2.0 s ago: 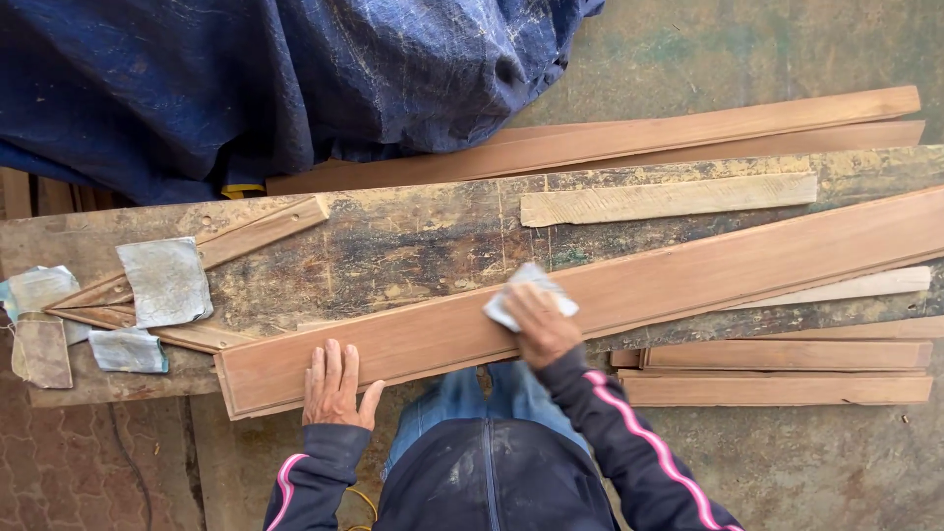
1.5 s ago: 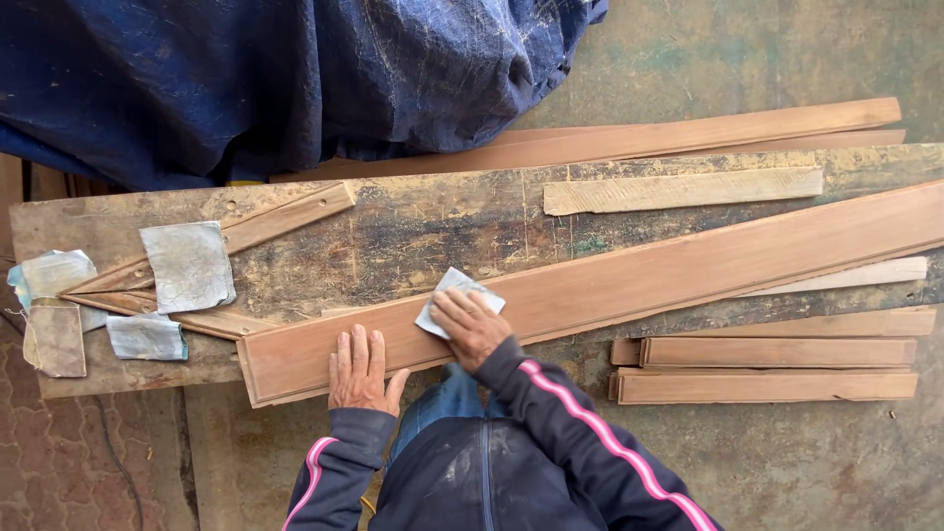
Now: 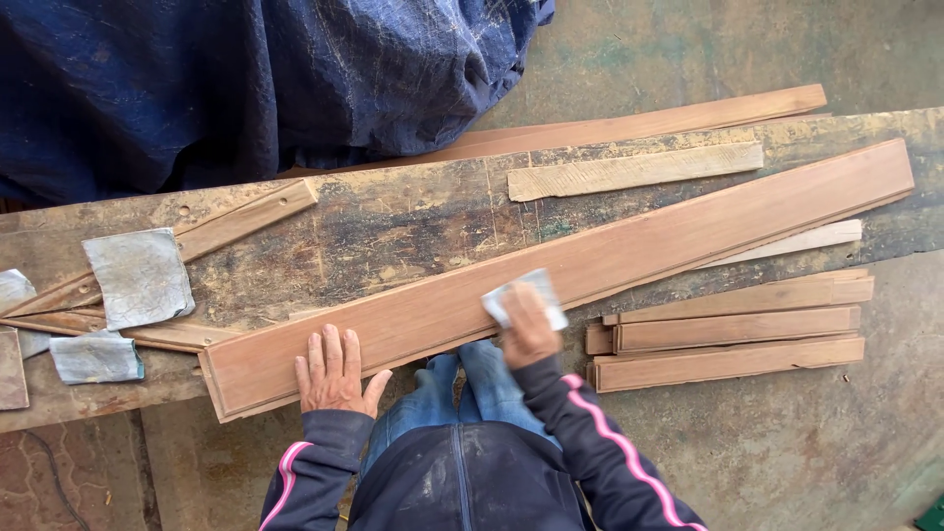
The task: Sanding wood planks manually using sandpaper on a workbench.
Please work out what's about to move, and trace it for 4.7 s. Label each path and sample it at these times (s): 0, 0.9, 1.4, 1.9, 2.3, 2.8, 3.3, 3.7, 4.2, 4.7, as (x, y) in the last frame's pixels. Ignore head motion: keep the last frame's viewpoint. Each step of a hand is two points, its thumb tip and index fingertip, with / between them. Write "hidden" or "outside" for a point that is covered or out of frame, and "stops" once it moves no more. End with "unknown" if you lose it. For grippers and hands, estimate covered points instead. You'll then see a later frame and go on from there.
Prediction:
long wide reddish wood plank: (563, 273) (586, 266) (594, 263) (579, 266) (581, 267) (584, 265) (592, 265) (537, 271) (529, 297) (524, 290)
folded pale grey sandpaper piece: (525, 301) (682, 221) (602, 245) (598, 240) (799, 191) (857, 177) (761, 231) (616, 261) (318, 369) (250, 386)
left hand: (388, 372)/(348, 331) (539, 321)/(482, 286) (551, 323)/(493, 281) (550, 324)/(492, 281) (549, 329)/(491, 284) (544, 328)/(486, 283) (503, 327)/(441, 310) (362, 435)/(319, 458) (224, 373)/(239, 378) (252, 364)/(247, 391)
right hand: (515, 320)/(515, 295) (683, 251)/(666, 226) (612, 273)/(586, 256) (589, 276)/(580, 246) (772, 194)/(781, 177) (816, 182)/(828, 166) (766, 255)/(744, 237) (623, 287)/(599, 278) (326, 409)/(298, 406) (257, 427)/(231, 420)

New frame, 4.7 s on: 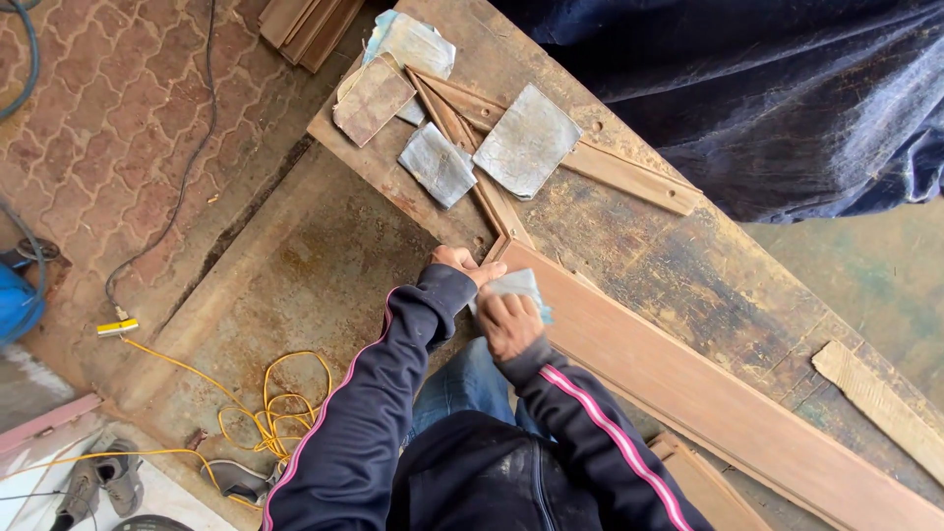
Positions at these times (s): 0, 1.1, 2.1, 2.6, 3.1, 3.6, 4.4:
long wide reddish wood plank: (760, 440) (767, 436) (776, 446) (785, 446) (784, 444) (789, 453) (775, 443)
folded pale grey sandpaper piece: (515, 296) (517, 313) (658, 407) (639, 396) (497, 305) (638, 398) (675, 417)
left hand: (503, 269)/(473, 280) (500, 263)/(472, 277) (502, 267)/(475, 279) (503, 268)/(474, 280) (498, 267)/(470, 278) (502, 268)/(475, 279) (634, 366)/(593, 301)
right hand: (488, 328)/(478, 305) (509, 332)/(502, 313) (640, 413)/(634, 397) (628, 415)/(622, 392) (472, 325)/(472, 309) (632, 415)/(625, 394) (656, 429)/(654, 415)

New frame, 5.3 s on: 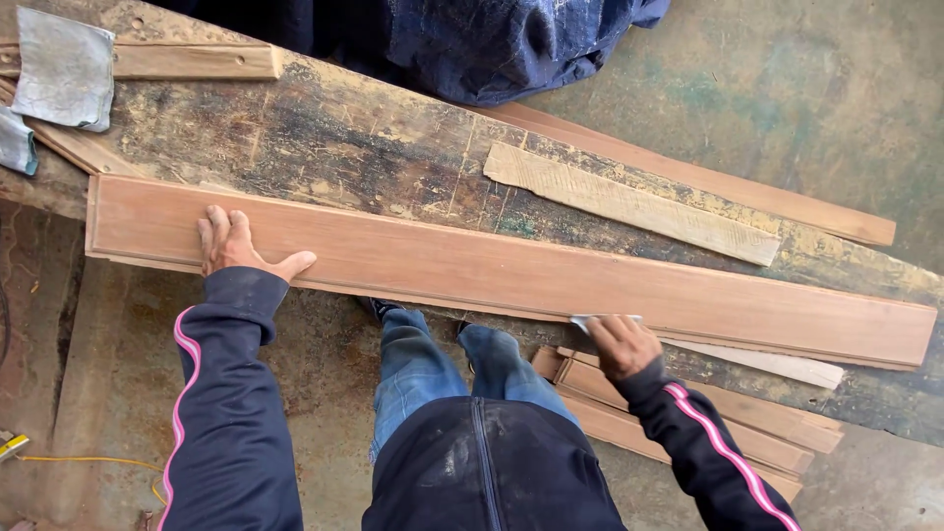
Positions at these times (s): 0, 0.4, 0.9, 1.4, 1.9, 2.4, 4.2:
long wide reddish wood plank: (504, 274) (512, 280) (517, 279) (513, 279) (531, 279) (535, 283) (626, 327)
folded pale grey sandpaper piece: (605, 323) (517, 313) (564, 321) (697, 340) (800, 352) (889, 367) (715, 409)
left hand: (308, 257)/(231, 210) (307, 260)/(232, 213) (309, 262)/(238, 218) (421, 274)/(359, 217) (566, 303)/(547, 238) (555, 304)/(538, 240) (600, 339)/(588, 313)
right hand: (605, 341)/(589, 322) (513, 334)/(502, 317) (553, 338)/(544, 324) (693, 357)/(682, 341) (782, 367)/(777, 352) (881, 375)/(870, 365) (724, 396)/(719, 390)

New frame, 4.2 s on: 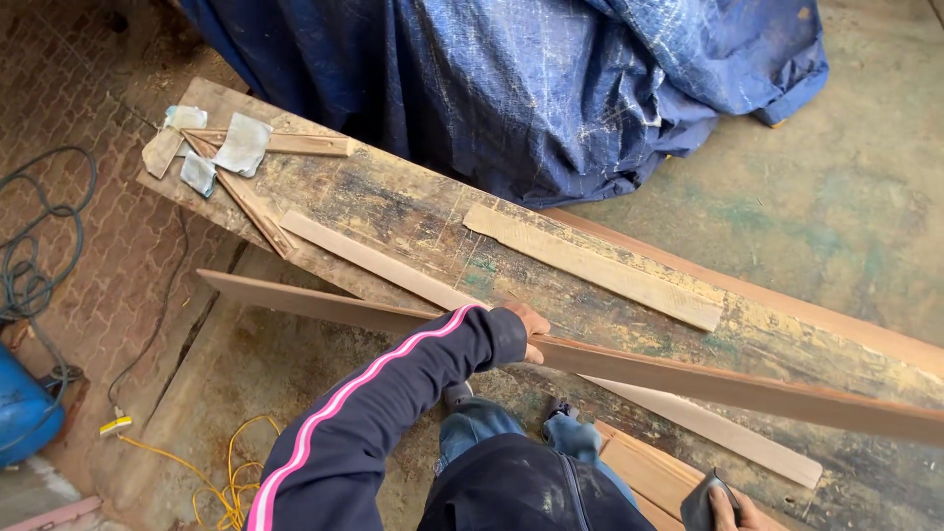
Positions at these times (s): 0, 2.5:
left hand: (540, 360)/(536, 339) (356, 332)/(362, 329)

